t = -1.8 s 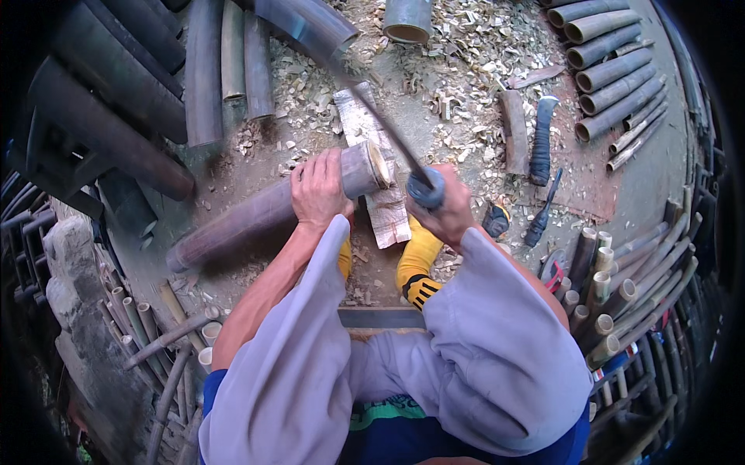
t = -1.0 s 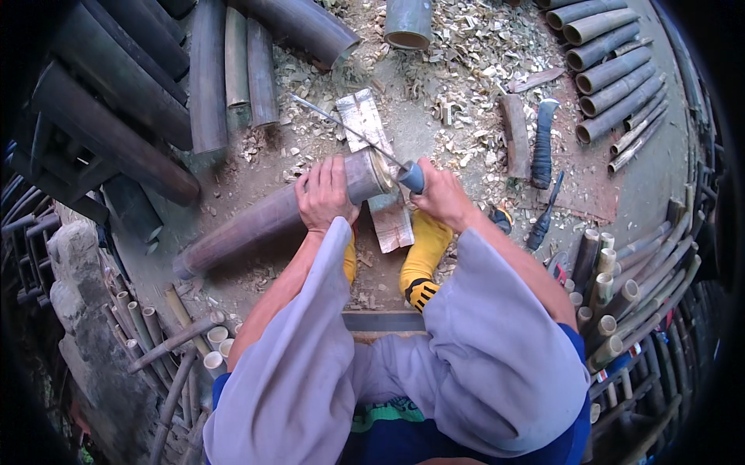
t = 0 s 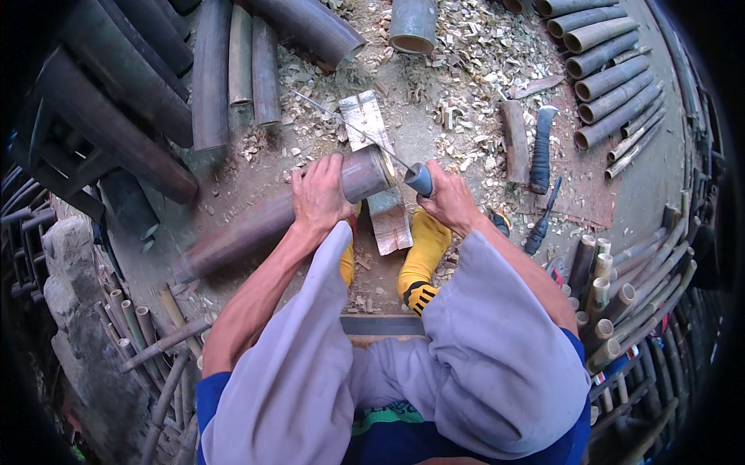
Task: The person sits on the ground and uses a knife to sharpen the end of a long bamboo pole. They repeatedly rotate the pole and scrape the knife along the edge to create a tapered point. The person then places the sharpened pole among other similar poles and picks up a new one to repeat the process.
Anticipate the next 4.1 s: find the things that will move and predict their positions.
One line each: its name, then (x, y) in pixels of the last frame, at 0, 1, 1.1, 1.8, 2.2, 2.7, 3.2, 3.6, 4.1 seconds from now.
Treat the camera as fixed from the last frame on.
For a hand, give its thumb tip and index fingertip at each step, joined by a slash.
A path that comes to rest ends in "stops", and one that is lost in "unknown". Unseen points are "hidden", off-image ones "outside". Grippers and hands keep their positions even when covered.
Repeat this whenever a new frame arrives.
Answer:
machete with blue handle: (367, 142) (366, 139) (363, 137) (365, 137) (367, 131) (361, 131) (369, 131) (376, 140) (358, 121)
left hand: (348, 211)/(339, 160) (334, 200)/(332, 157) (334, 200)/(331, 157) (334, 185)/(334, 159) (337, 181)/(337, 160) (329, 185)/(330, 163) (337, 208)/(335, 165) (336, 188)/(334, 160) (333, 188)/(330, 162)

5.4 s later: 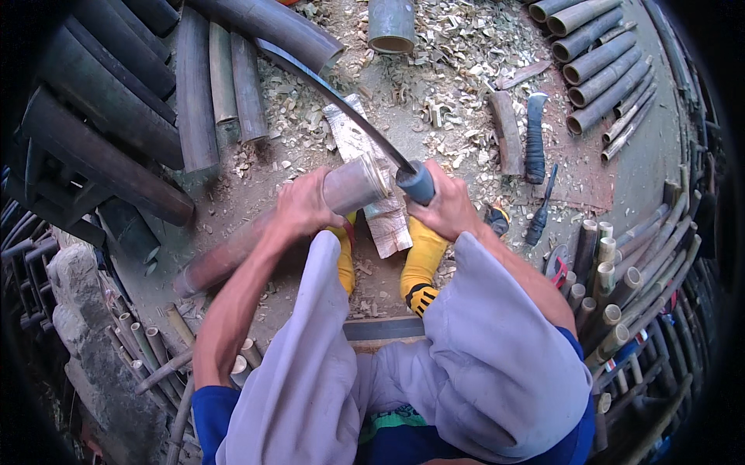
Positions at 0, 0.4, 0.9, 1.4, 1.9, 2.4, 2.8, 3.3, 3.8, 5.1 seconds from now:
machete with blue handle: (355, 116) (348, 123) (376, 100) (469, 166) (406, 144) (373, 149) (349, 144) (357, 154) (394, 118) (453, 234)
reddish-brown bamboo pole: (279, 224) (280, 231) (282, 227) (271, 233) (266, 221) (205, 279) (185, 344) (180, 353) (161, 336) (227, 311)
pale wooden block: (370, 177) (370, 177) (370, 177) (370, 177) (370, 177) (370, 177) (356, 146) (352, 146) (378, 176) (442, 201)
left hand: (336, 219)/(326, 168) (336, 208)/(322, 172) (337, 205)/(324, 169) (279, 228)/(263, 224) (229, 240)/(247, 225) (187, 320)/(191, 294) (178, 354)/(173, 338) (173, 360)/(165, 341) (142, 381)/(129, 347) (207, 356)/(169, 274)
right hand: (409, 202)/(415, 176) (402, 210)/(413, 183) (407, 202)/(415, 180) (456, 227)/(476, 210) (405, 222)/(426, 200) (389, 214)/(404, 191) (407, 180)/(406, 153) (430, 202)/(442, 175) (442, 164)/(447, 140) (496, 323)/(478, 273)

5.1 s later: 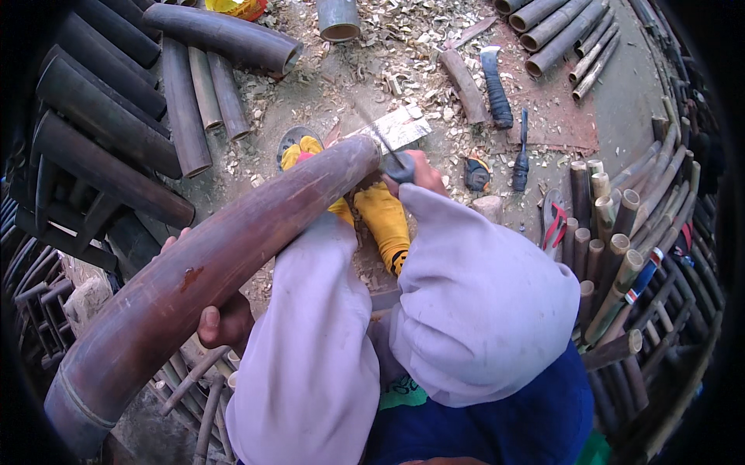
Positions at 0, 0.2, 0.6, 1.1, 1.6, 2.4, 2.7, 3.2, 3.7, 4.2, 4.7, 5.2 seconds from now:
machete with blue handle: (378, 135) (358, 118) (363, 115) (368, 103) (379, 115) (443, 28) (434, 32) (449, 112) (419, 89) (390, 81) (429, 111) (376, 142)
reddish-brown bamboo pole: (212, 262) (211, 262) (210, 260) (211, 260) (162, 206) outside (319, 25) stops
gray bamboo pole: (338, 19) (338, 19) (338, 19) (338, 19) (338, 19) (338, 19) outside (286, 4) (269, 168) (277, 124) (261, 192) (248, 225)
pale wooden block: (390, 133) (390, 133) (390, 133) (390, 133) (390, 133) (390, 133) (390, 133) (390, 133) (355, 157) (338, 159) (340, 155) (327, 188)
left hand: (197, 313)/(168, 247) (203, 310)/(179, 241) (199, 307)/(170, 236) (212, 325)/(182, 246) (250, 187)/(226, 153) (362, 4)/outside (339, 22)/(310, 20) (283, 91)/(296, 90) (247, 279)/(211, 251) (274, 198)/(250, 166) (240, 234)/(227, 197) (286, 227)/(265, 185)
right hand: (450, 216)/(419, 172) (439, 204)/(410, 165) (456, 223)/(422, 182) (497, 245)/(437, 212) (447, 255)/(431, 219) (402, 89)/(415, 74) (391, 112)/(405, 98) (433, 196)/(449, 180) (409, 152)/(428, 134) (402, 127)/(415, 108) (406, 167)/(427, 158) (383, 201)/(394, 183)

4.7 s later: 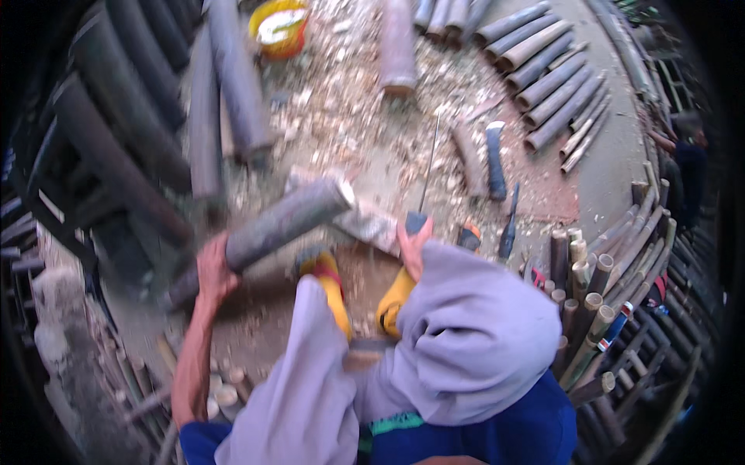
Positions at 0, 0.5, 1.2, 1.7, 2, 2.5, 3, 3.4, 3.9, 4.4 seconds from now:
machete with blue handle: (427, 177) (376, 202) (384, 205) (328, 192) (327, 201) (339, 214) (322, 196) (327, 189) (359, 167) (351, 198)
gray bamboo pole: (265, 235) (250, 267) (254, 267) (262, 274) (259, 275) (261, 277) (257, 283) (257, 280) (252, 280) (228, 303)
pale wooden block: (352, 214) (338, 244) stops
left hand: (235, 271)/(227, 233) (282, 271)/(268, 228) (292, 265)/(286, 225) (318, 276)/(311, 235) (318, 277)/(312, 237) (321, 266)/(311, 235) (317, 264)/(307, 234) (316, 258)/(310, 237) (323, 259)/(313, 232) (330, 242)/(321, 221)
right hand: (400, 228)/(420, 220) (376, 258)/(388, 241) (380, 266)/(391, 247) (370, 261)/(377, 233) (370, 261)/(375, 238) (379, 261)/(384, 241) (363, 258)/(374, 234) (367, 252)/(374, 230) (373, 251)/(381, 230) (381, 250)/(386, 228)

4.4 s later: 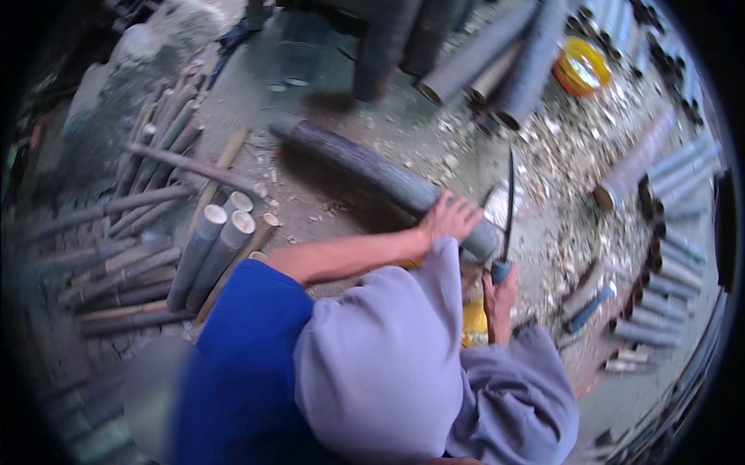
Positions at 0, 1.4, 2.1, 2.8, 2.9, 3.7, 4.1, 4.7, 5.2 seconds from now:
machete with blue handle: (509, 219) (497, 196) (493, 204) (493, 206) (491, 205) (491, 214) (487, 210) (495, 208) (496, 208)
gray bamboo pole: (387, 180) (390, 195) (390, 195) (397, 195) (396, 193) (393, 200) (386, 200) (401, 192) (406, 193)
left hand: (466, 227)/(479, 208) (445, 225)/(463, 209) (443, 226)/(465, 206) (448, 226)/(465, 211) (446, 225)/(462, 211) (441, 240)/(464, 211) (439, 238)/(467, 210) (451, 226)/(473, 209) (452, 224)/(471, 209)

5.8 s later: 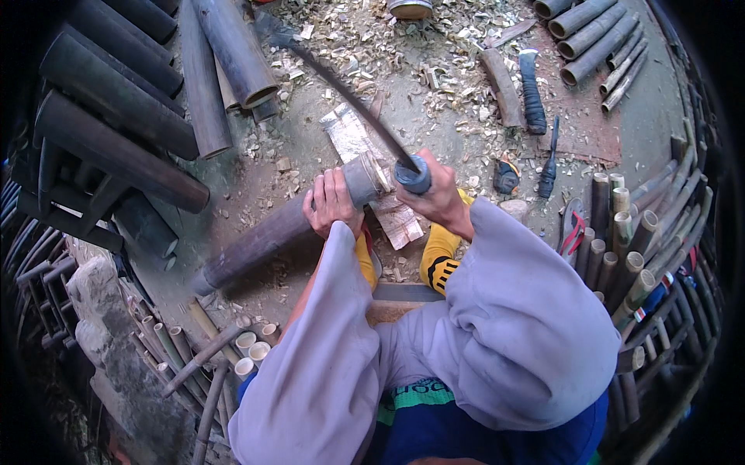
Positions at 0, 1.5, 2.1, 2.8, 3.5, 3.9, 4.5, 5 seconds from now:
machete with blue handle: (363, 112) (346, 121) (370, 148) (358, 135) (352, 141) (351, 141) (360, 100) (365, 144)
left hand: (343, 192)/(338, 169) (351, 213)/(337, 169) (353, 206)/(331, 168) (347, 205)/(335, 170) (342, 194)/(332, 168) stops
right hand: (394, 188)/(403, 165) (409, 193)/(409, 165) (423, 193)/(422, 170) (411, 196)/(416, 172) (408, 187)/(409, 163) (408, 187)/(408, 163) (401, 185)/(405, 159) (412, 182)/(412, 162)

